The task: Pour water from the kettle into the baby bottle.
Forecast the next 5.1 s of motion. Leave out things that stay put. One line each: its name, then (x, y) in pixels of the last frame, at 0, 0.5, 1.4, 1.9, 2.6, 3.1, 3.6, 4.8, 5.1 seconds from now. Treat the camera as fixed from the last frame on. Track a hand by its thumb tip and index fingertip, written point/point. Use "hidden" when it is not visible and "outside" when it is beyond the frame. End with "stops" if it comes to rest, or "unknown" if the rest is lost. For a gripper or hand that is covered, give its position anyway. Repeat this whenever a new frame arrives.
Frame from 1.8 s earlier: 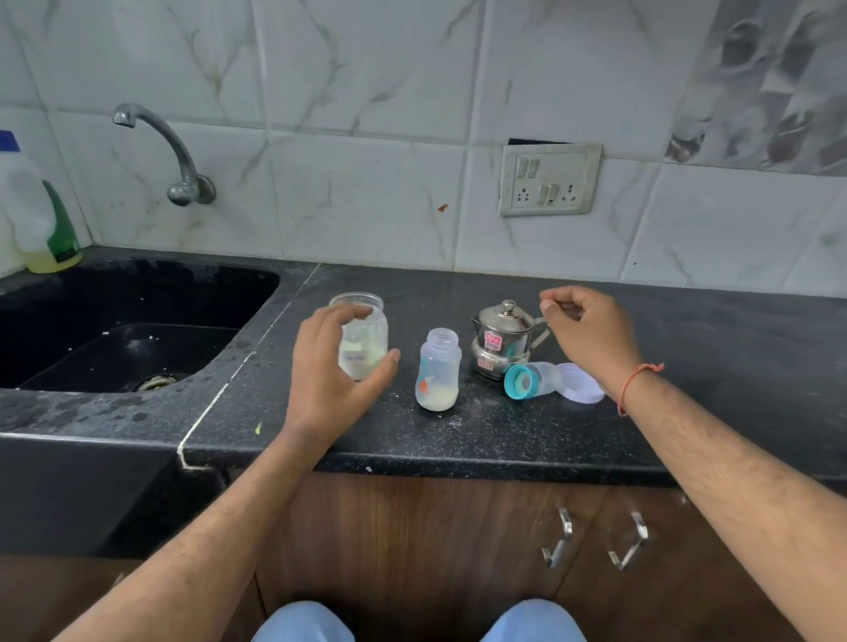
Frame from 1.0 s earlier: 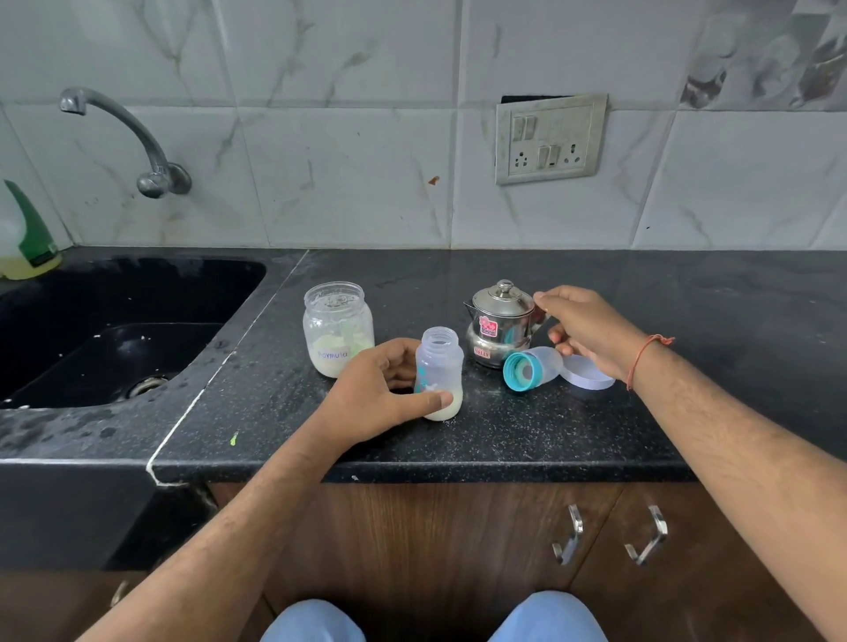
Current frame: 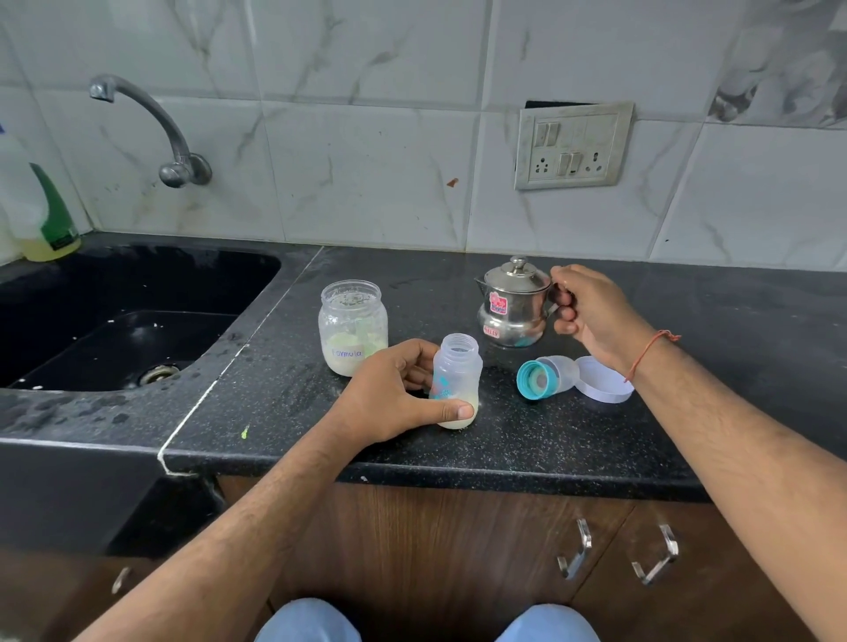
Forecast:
small steel kettle: (515, 304) (537, 297) (533, 336) (531, 332) (530, 329) stops
left hand: (468, 410)/(447, 366) (469, 424)/(453, 368) stops
right hand: (554, 274)/(562, 288) (577, 229)/(586, 258) (543, 241)/(573, 288) (531, 237)/(565, 280) (529, 237)/(563, 279) (525, 239)/(561, 280) (522, 238)/(558, 279) (512, 236)/(549, 276) (510, 238)/(550, 277)

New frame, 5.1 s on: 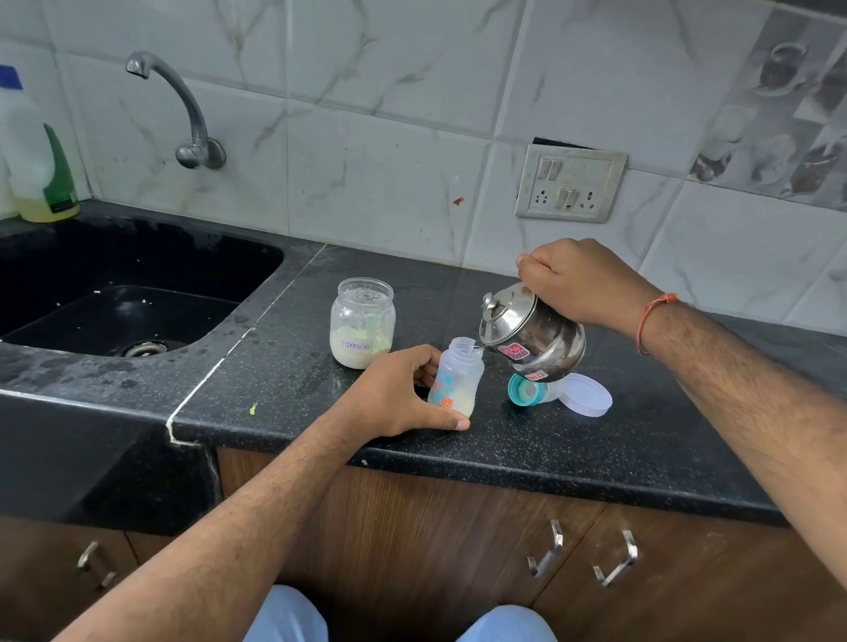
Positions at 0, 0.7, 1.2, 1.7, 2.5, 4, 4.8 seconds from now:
right hand: (522, 257)/(554, 295) (521, 256)/(556, 287) (519, 253)/(552, 286) (520, 255)/(552, 286) (520, 255)/(548, 287) (510, 252)/(539, 283) (507, 253)/(536, 286)

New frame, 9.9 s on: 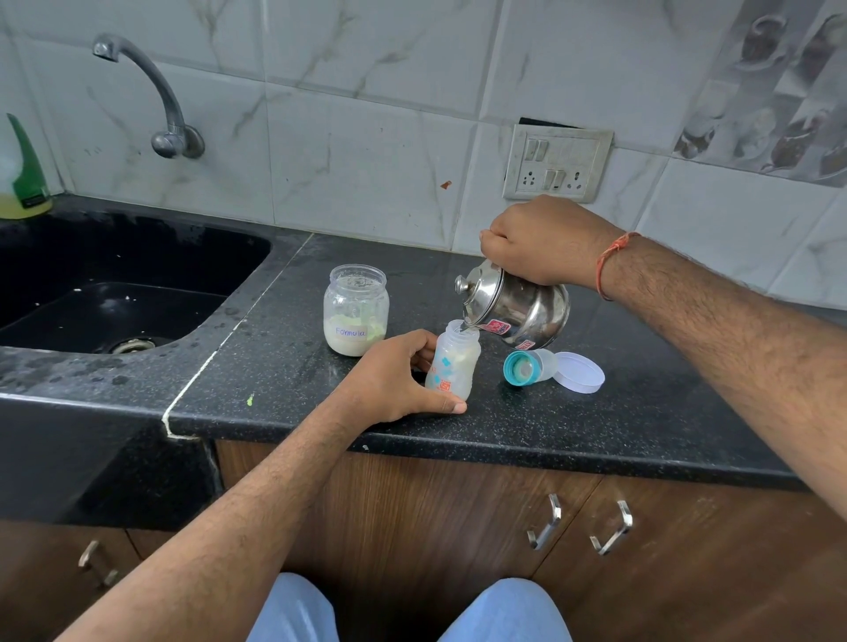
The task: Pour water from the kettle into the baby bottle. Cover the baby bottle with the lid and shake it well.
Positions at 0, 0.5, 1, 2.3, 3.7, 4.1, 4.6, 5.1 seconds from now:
small steel kettle: (515, 306) (514, 305) (514, 306) (511, 306) (531, 286) (506, 304) (502, 309) (512, 306)
right hand: (488, 231)/(522, 257) (489, 232)/(524, 255) (487, 229)/(522, 256) (482, 229)/(519, 254) (570, 244)/(560, 270) (542, 267)/(526, 290) (540, 278)/(530, 310) (551, 361)/(535, 325)

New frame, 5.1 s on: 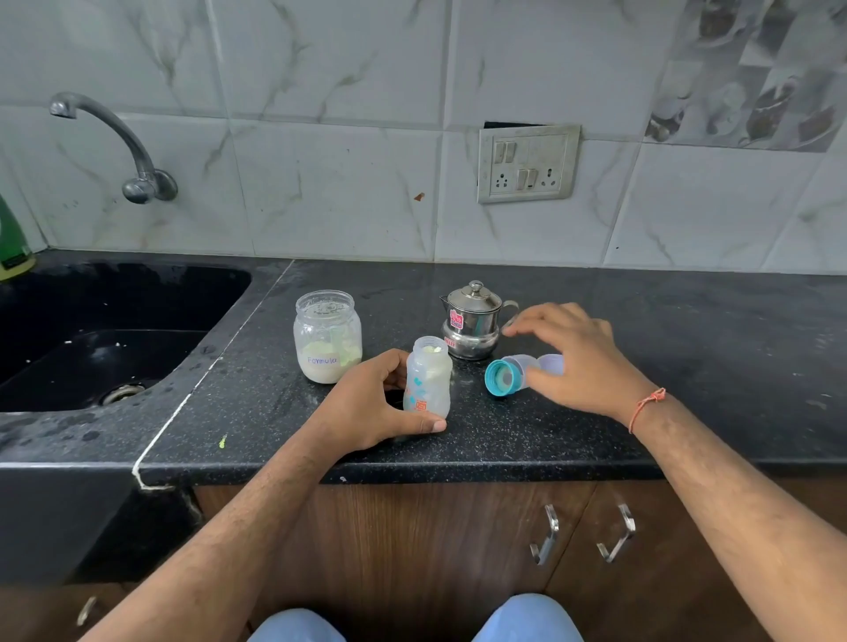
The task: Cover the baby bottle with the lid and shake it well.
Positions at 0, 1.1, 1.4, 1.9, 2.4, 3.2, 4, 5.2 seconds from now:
teal bottle ring with nipple: (504, 377) (441, 335) (428, 339) stops
right hand: (527, 367)/(508, 331) (445, 358)/(440, 319) (428, 359)/(425, 327) (436, 360)/(436, 325) (432, 360)/(431, 323) (441, 347)/(430, 323) (424, 372)/(438, 312) (422, 369)/(433, 319)

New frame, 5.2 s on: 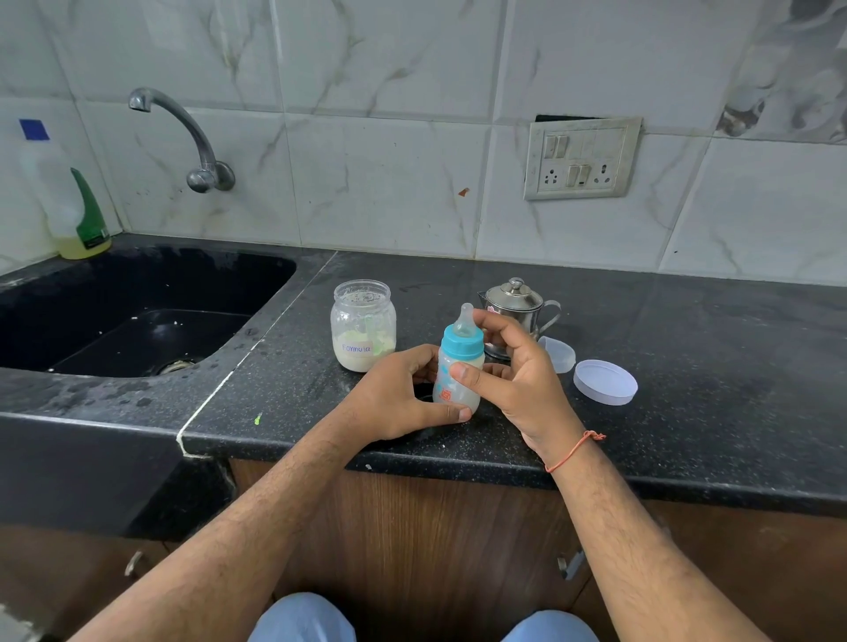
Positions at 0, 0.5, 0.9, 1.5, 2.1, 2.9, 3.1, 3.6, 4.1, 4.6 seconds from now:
clear plastic bottle cap: (559, 355) (559, 355) (559, 355) (559, 355) (559, 355) (559, 355) (559, 355) (559, 355) (535, 328) (455, 318)
left hand: (465, 411)/(454, 363) (467, 412)/(453, 368) (465, 411)/(455, 369) (467, 409)/(459, 374) (467, 411)/(462, 382) (466, 410)/(461, 377) (467, 411)/(463, 376) (467, 416)/(465, 363) stops
right hand: (454, 364)/(469, 313) (464, 353)/(468, 312) (463, 353)/(470, 321) (464, 346)/(453, 326) (460, 345)/(466, 325) (459, 346)/(458, 326) (455, 347)/(468, 321) (558, 371)/(565, 334) (534, 352)/(550, 313) (461, 333)/(459, 292)

